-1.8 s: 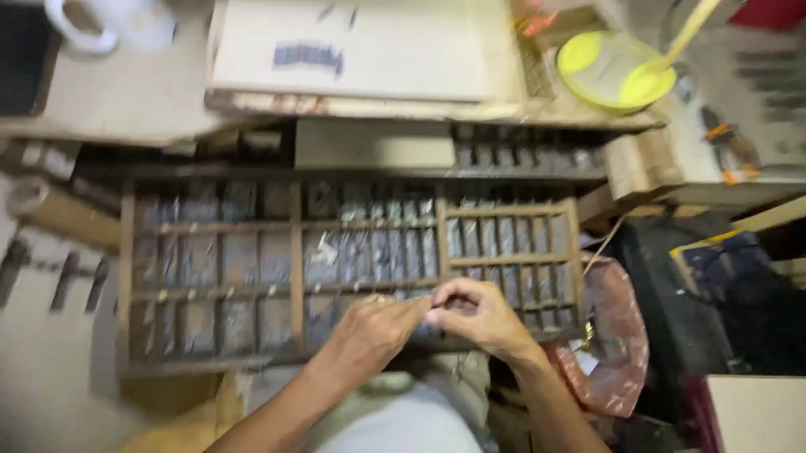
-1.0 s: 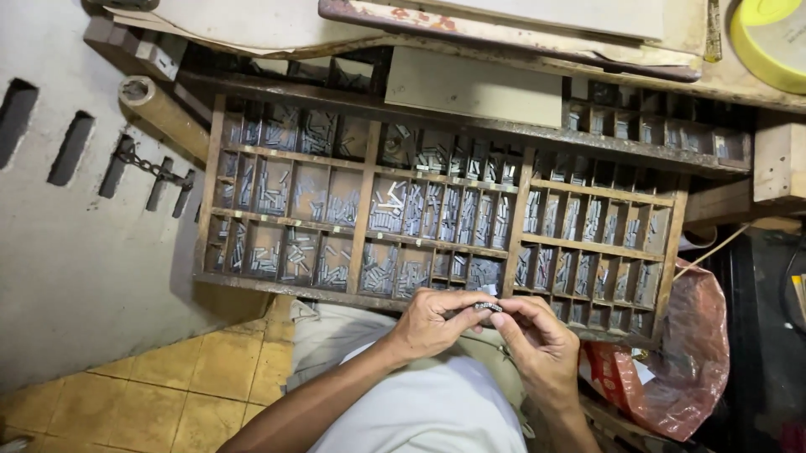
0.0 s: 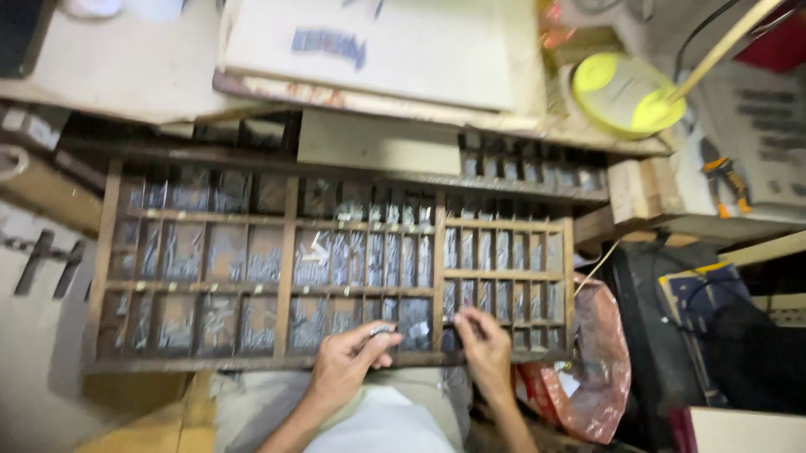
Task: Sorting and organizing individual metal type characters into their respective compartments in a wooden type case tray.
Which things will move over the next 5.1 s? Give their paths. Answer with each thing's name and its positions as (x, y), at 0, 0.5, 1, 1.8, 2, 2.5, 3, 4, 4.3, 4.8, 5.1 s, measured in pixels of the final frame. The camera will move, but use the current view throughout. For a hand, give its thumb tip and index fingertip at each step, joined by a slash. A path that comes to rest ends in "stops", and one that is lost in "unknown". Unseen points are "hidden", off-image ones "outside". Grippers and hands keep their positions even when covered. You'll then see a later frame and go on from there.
short row of metal type: (382, 332) (382, 329) (387, 321) (396, 334) (399, 332) (382, 328) (384, 323) (403, 339) (398, 340) (393, 333) (388, 329)
left hand: (385, 337)/(394, 324) (384, 339)/(389, 321) (393, 329)/(397, 321) (397, 342)/(404, 323) (397, 338)/(404, 329) (387, 337)/(392, 319) (388, 333)/(393, 318) (402, 347)/(408, 329) (401, 349)/(407, 331) (396, 340)/(401, 327) (392, 338)/(396, 323)
right hand: (459, 320)/(460, 312) (490, 314)/(489, 307) (495, 237)/(492, 234) (406, 343)/(402, 328) (420, 335)/(420, 329) (480, 280)/(484, 265) (473, 335)/(474, 324) (415, 351)/(414, 330) (407, 350)/(405, 336) (455, 312)/(457, 306) (506, 253)/(505, 254)

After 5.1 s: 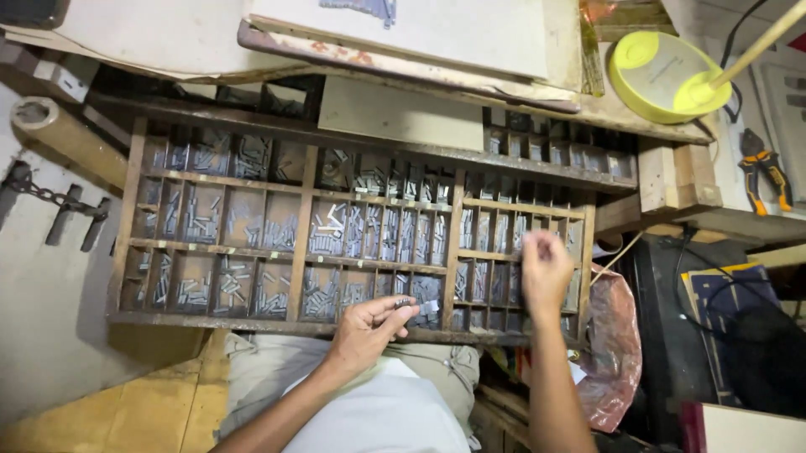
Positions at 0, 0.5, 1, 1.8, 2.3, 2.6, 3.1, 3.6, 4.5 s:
short row of metal type: (404, 303) (415, 309) (414, 311) (402, 312) (410, 315) (419, 308) (397, 306) (410, 309) (414, 321)
right hand: (528, 237)/(526, 237) (453, 292)/(445, 297) (431, 316)/(428, 310) (419, 264)/(412, 253) (415, 326)/(413, 307) (434, 308)/(429, 303) (461, 200)/(459, 195) (469, 306)/(467, 295) (421, 329)/(418, 318)

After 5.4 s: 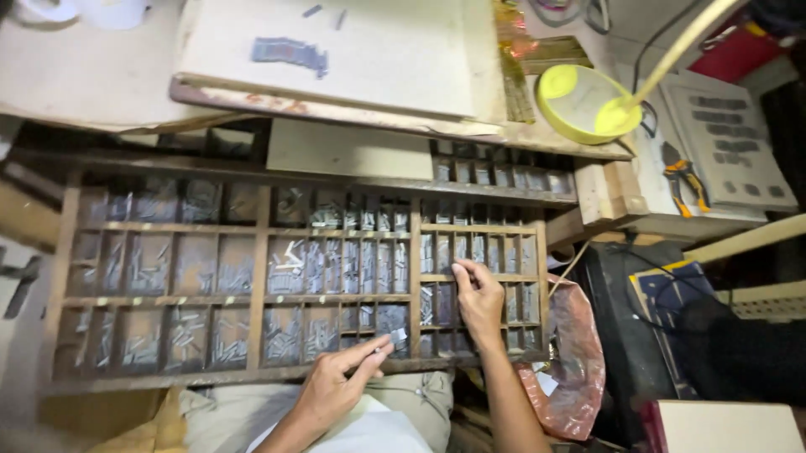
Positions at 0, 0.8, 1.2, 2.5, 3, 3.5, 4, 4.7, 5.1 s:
small bunch of metal type: hidden hidden hidden (324, 63) (328, 64) (327, 143) (325, 246) (374, 300) (373, 310)
left hand: (380, 356)/(389, 335) (387, 356)/(395, 330) (365, 350)/(365, 318) (318, 282)/(330, 263) (317, 260)/(328, 241) (352, 75)/(357, 41) (334, 257)/(335, 225) (363, 314)/(365, 295) (367, 314)/(365, 298)
right hand: (457, 268)/(454, 262) (442, 318)/(436, 312) (384, 320)/(385, 324) (328, 88)/(309, 15) (342, 75)/(317, 14) (373, 86)/(352, 22) (358, 50)/(347, 19) (386, 297)/(380, 285) (384, 317)/(380, 297)

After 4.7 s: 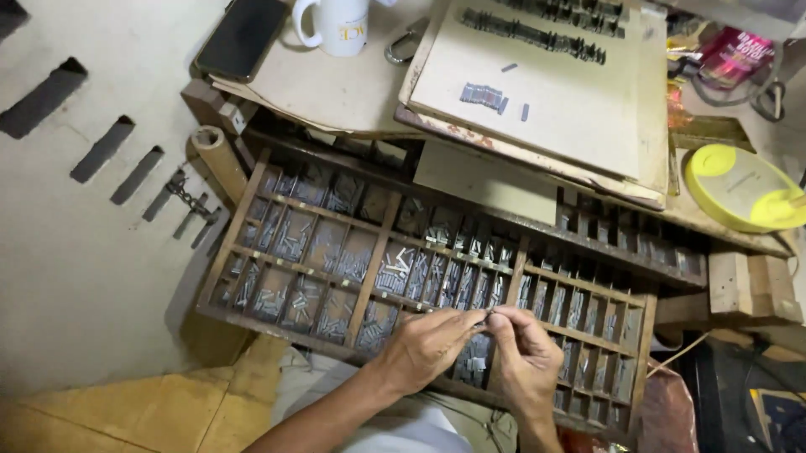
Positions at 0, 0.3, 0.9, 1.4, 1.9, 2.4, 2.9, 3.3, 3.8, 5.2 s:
small bunch of metal type: (486, 318) (482, 327) (462, 309) (459, 338) (470, 354) (465, 358) (463, 359) (469, 358) (476, 361) (477, 370)
left hand: (476, 328)/(485, 311) (477, 329)/(482, 314) (391, 274)/(386, 294) (325, 211)/(330, 206) (463, 365)/(475, 345) (465, 367)/(474, 345) (462, 367)/(469, 346) (466, 370)/(476, 350) (467, 375)/(477, 350) (474, 379)/(482, 364)
right hand: (496, 319)/(493, 307) (488, 337)/(488, 318) (468, 310)/(466, 298) (466, 339)/(459, 331) (479, 366)/(476, 352) (474, 372)/(472, 351) (468, 371)/(467, 357) (521, 323)/(516, 322) (491, 368)/(486, 359) (607, 324)/(606, 314)

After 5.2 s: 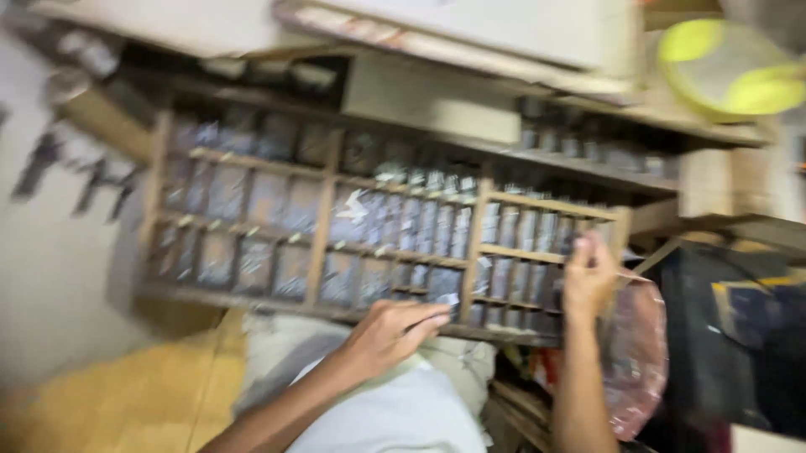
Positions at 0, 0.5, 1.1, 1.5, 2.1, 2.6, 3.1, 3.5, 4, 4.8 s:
single metal type piece: outside outside outside outside outside outside (418, 105) (398, 178) (381, 194) hidden
left hand: (440, 323)/(448, 306) (438, 323)/(448, 302) (432, 321)/(438, 321) (432, 327)/(440, 319) (436, 322)/(432, 324) (394, 267)/(401, 230) (365, 150)/(375, 98) (387, 190)/(389, 164) (376, 220)/(370, 189) (411, 268)/(416, 246)
right hand: (581, 243)/(580, 232) (461, 320)/(454, 306) (440, 326)/(439, 307) (440, 325)/(437, 324) (541, 260)/(541, 246) (450, 19)/outside (440, 80)/(432, 49) (455, 61)/(447, 29) (436, 67)/(430, 41) (435, 269)/(427, 247)

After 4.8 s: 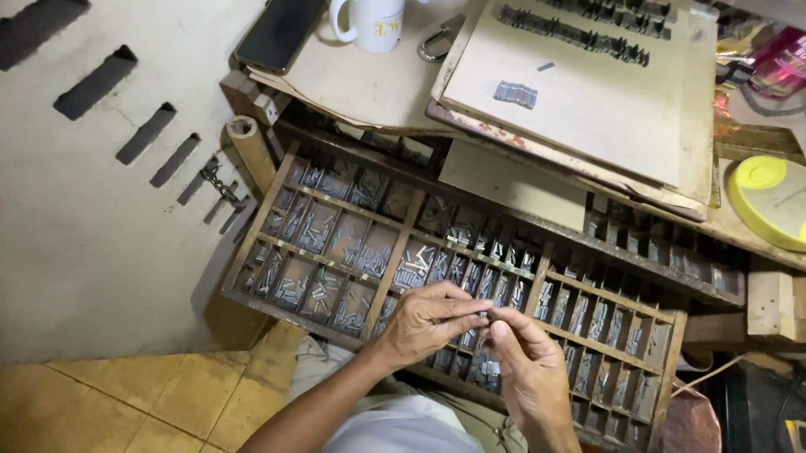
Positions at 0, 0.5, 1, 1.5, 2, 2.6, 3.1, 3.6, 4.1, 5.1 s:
small cluster of metal type: (530, 98) (530, 98) (530, 98) (530, 98) (530, 98) (530, 98) (541, 110) (587, 120) (582, 120) (580, 125)
left hand: (479, 324)/(487, 305) (443, 318)/(454, 293) (385, 294)/(393, 279) (397, 327)/(399, 318) (383, 325)/(398, 314) (474, 162)/(490, 97) (528, 180)/(537, 93) (511, 174)/(538, 89) (511, 182)/(539, 94) (531, 169)/(544, 119)
right hand: (498, 331)/(493, 309) (485, 334)/(479, 330) (413, 334)/(413, 324) (526, 385)/(523, 379) (478, 294)/(478, 282) (565, 148)/(561, 112) (541, 121)/(539, 78) (595, 133)/(590, 81) (567, 133)/(587, 110) (582, 144)/(578, 133)

